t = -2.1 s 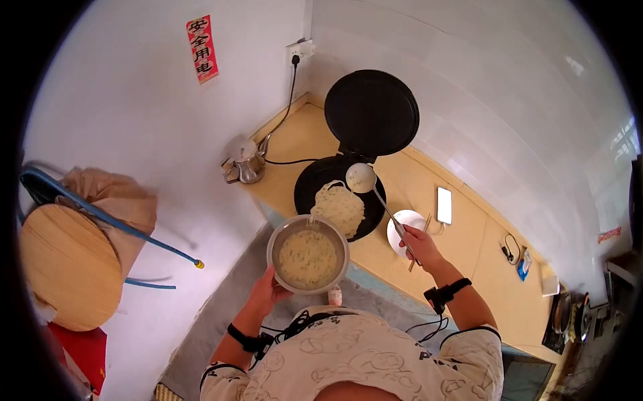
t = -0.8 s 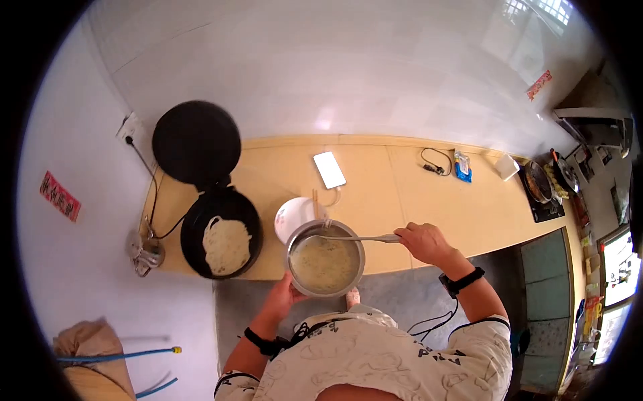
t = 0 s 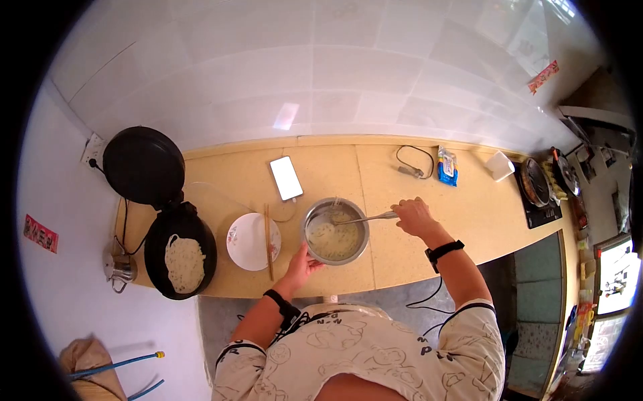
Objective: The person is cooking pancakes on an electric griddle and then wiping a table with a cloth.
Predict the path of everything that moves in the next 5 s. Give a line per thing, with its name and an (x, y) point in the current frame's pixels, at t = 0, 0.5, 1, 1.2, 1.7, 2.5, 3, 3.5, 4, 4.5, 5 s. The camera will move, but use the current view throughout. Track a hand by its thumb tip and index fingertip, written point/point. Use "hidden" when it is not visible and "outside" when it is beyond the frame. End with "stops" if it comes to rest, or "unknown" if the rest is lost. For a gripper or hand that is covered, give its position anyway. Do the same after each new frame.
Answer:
steel batter bowl: (335, 232) (322, 236) stops
steel ladle: (360, 220) (335, 232) (247, 270) stops
black electric griddle with hinged lid: (179, 241) (179, 241) (179, 241) (179, 241) (179, 241) (177, 247) (172, 253) (157, 264) (147, 265) (153, 270) (161, 271)
left hand: (304, 239)/(319, 245) (264, 287)/(276, 291) (169, 294)/(179, 292) (171, 291)/(178, 297) (171, 285)/(179, 287) (172, 287)/(180, 281) (175, 289)/(181, 283) (138, 301)/(153, 298) (125, 300)/(137, 300) (126, 302)/(139, 304) (135, 303)/(149, 304)
right hand: (398, 221)/(397, 211) (337, 237)/(334, 217) (134, 278)/(135, 263) (89, 221)/(96, 212) (122, 121)/(132, 114) (116, 165)/(124, 166) (92, 233)/(102, 227) (107, 236)/(113, 233) (104, 243)/(110, 242) (100, 247)/(112, 245) (91, 243)/(104, 246)

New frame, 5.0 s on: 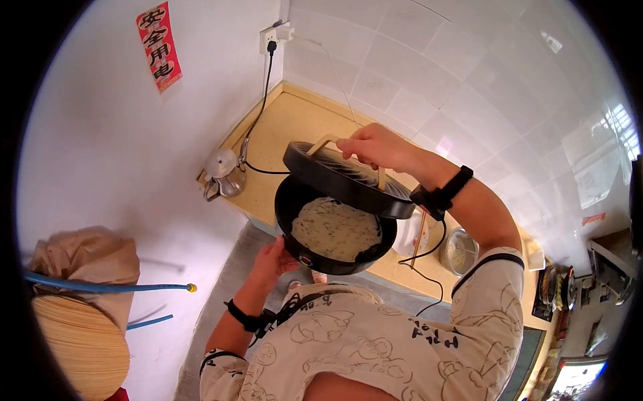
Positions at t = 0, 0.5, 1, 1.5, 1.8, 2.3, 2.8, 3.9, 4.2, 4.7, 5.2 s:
black electric griddle with hinged lid: (337, 216) (335, 217) (333, 219) (330, 216) (330, 217) (334, 219) (335, 219) (329, 220) (327, 221) (327, 224) (333, 226)
left hand: (277, 233)/(293, 241) (278, 237)/(293, 245) (281, 246)/(298, 251) (282, 245)/(298, 245) (284, 245)/(299, 243) (289, 246)/(306, 245) (293, 244)/(309, 245) (289, 238)/(305, 240) (290, 237)/(304, 238) (289, 233)/(305, 238) (296, 236)/(311, 239)
right hand: (340, 140)/(350, 158) (320, 143)/(337, 158) (299, 138)/(319, 151) (289, 129)/(310, 143) (286, 128)/(309, 142) (267, 136)/(293, 146) (262, 142)/(288, 150) (236, 151)/(263, 157) (229, 151)/(254, 163) (236, 146)/(258, 159) (246, 143)/(264, 157)

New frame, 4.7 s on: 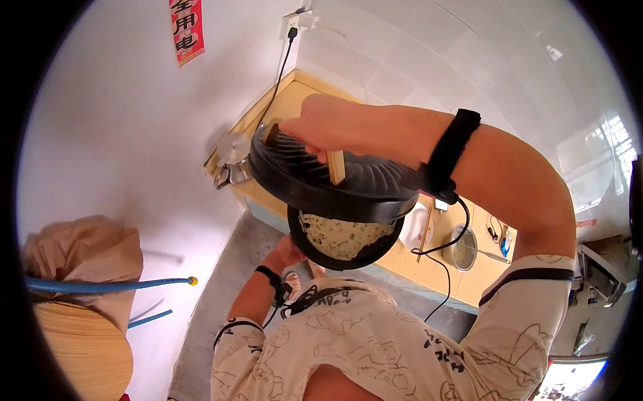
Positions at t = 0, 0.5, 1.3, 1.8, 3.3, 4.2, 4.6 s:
black electric griddle with hinged lid: (346, 216) (352, 217) (330, 205) (334, 187) (333, 195) stops
left hand: (302, 224)/(318, 229) (311, 227)/(326, 230) (266, 196)/(285, 212) (269, 181)/(285, 197) (284, 221)/(294, 221) (418, 276)/(416, 285) (448, 257)/(445, 259)
right hand: (284, 129)/(306, 145) (289, 127)/(307, 144) (365, 117)/(363, 135) (404, 116)/(398, 136) (453, 84)/(426, 89) (505, 263)/(501, 262) (497, 254)/(495, 252)

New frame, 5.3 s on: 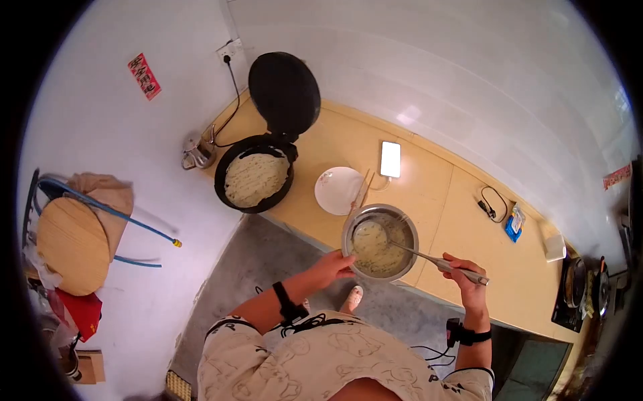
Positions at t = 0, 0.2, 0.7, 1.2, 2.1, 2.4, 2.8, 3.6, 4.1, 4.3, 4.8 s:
steel batter bowl: (380, 243) (343, 247) (255, 256) (234, 241) (207, 235) (199, 234) (201, 231) (200, 224) (192, 225) (190, 226) (194, 219)
steel ladle: (420, 255) (382, 258) (288, 272) (253, 239) (259, 162) (276, 162) (277, 162) (282, 137) (232, 133) (220, 137) (209, 144)
left hand: (353, 253)/(359, 251) (312, 262)/(321, 259) (230, 276)/(240, 274) (210, 262)/(221, 260) (186, 254)/(195, 251) (181, 255)/(190, 250) (184, 252)/(191, 248) (182, 243)/(189, 240) (174, 243)/(181, 239) (172, 244)/(179, 240) (172, 235)/(180, 232)
right hand: (453, 267)/(450, 262) (422, 282)/(419, 277) (339, 272)/(337, 268) (295, 218)/(293, 217) (302, 141)/(296, 143) (315, 144)/(310, 144) (315, 148)/(311, 146) (316, 141)/(313, 137) (260, 156)/(254, 152) (249, 161)/(242, 158) (240, 176)/(232, 170)

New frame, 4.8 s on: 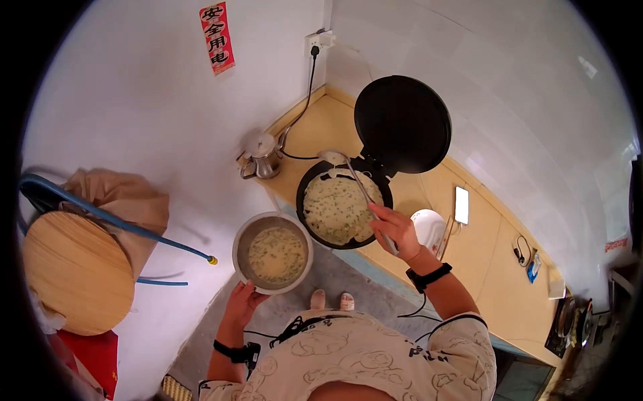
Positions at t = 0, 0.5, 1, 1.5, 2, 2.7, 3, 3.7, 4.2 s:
steel batter bowl: (272, 253) (280, 247) (311, 233) (394, 258) (477, 284) (483, 266) stops
steel ladle: (360, 185) (372, 182) (404, 193) (429, 269) (495, 295) (502, 270) stops
left hand: (249, 278)/(257, 272) (254, 269)/(263, 263) (280, 249)/(290, 248) (359, 260)/(367, 267) (465, 283)/(461, 287) (475, 270)/(471, 272) (468, 280)/(463, 283) (306, 242)/(312, 246) (304, 226)/(315, 230)
right hand: (378, 226)/(375, 220) (390, 211)/(389, 206) (466, 227)/(459, 220) (481, 285)/(474, 279) (517, 316)/(513, 307) (524, 330)/(521, 324) (524, 310)/(520, 305) (484, 177)/(476, 169) (447, 102)/(444, 112)

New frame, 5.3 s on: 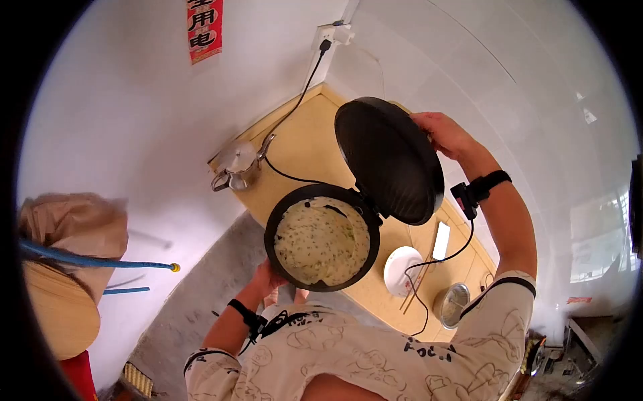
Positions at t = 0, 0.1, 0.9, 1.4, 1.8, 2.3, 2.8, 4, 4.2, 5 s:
black electric griddle with hinged lid: (327, 231) (326, 233) (326, 236) (328, 237) (330, 236) (330, 236) (331, 239) (334, 243) stops
left hand: (272, 253)/(287, 253) (271, 253)/(286, 254) (273, 255)/(288, 256) (278, 255)/(293, 257) (285, 254)/(300, 257) (288, 255)/(302, 259) (290, 259)/(301, 253) (277, 251)/(289, 241) (279, 253)/(287, 243) (257, 254)/(277, 254)
right hand: (411, 112)/(405, 124) (409, 109)/(405, 122) (407, 91)/(399, 105) (396, 80)/(391, 97) (382, 76)/(382, 94) (366, 73)/(372, 94) (438, 140)/(419, 136) (492, 376)/(513, 369) (488, 376)/(506, 368) (483, 287)/(490, 280)

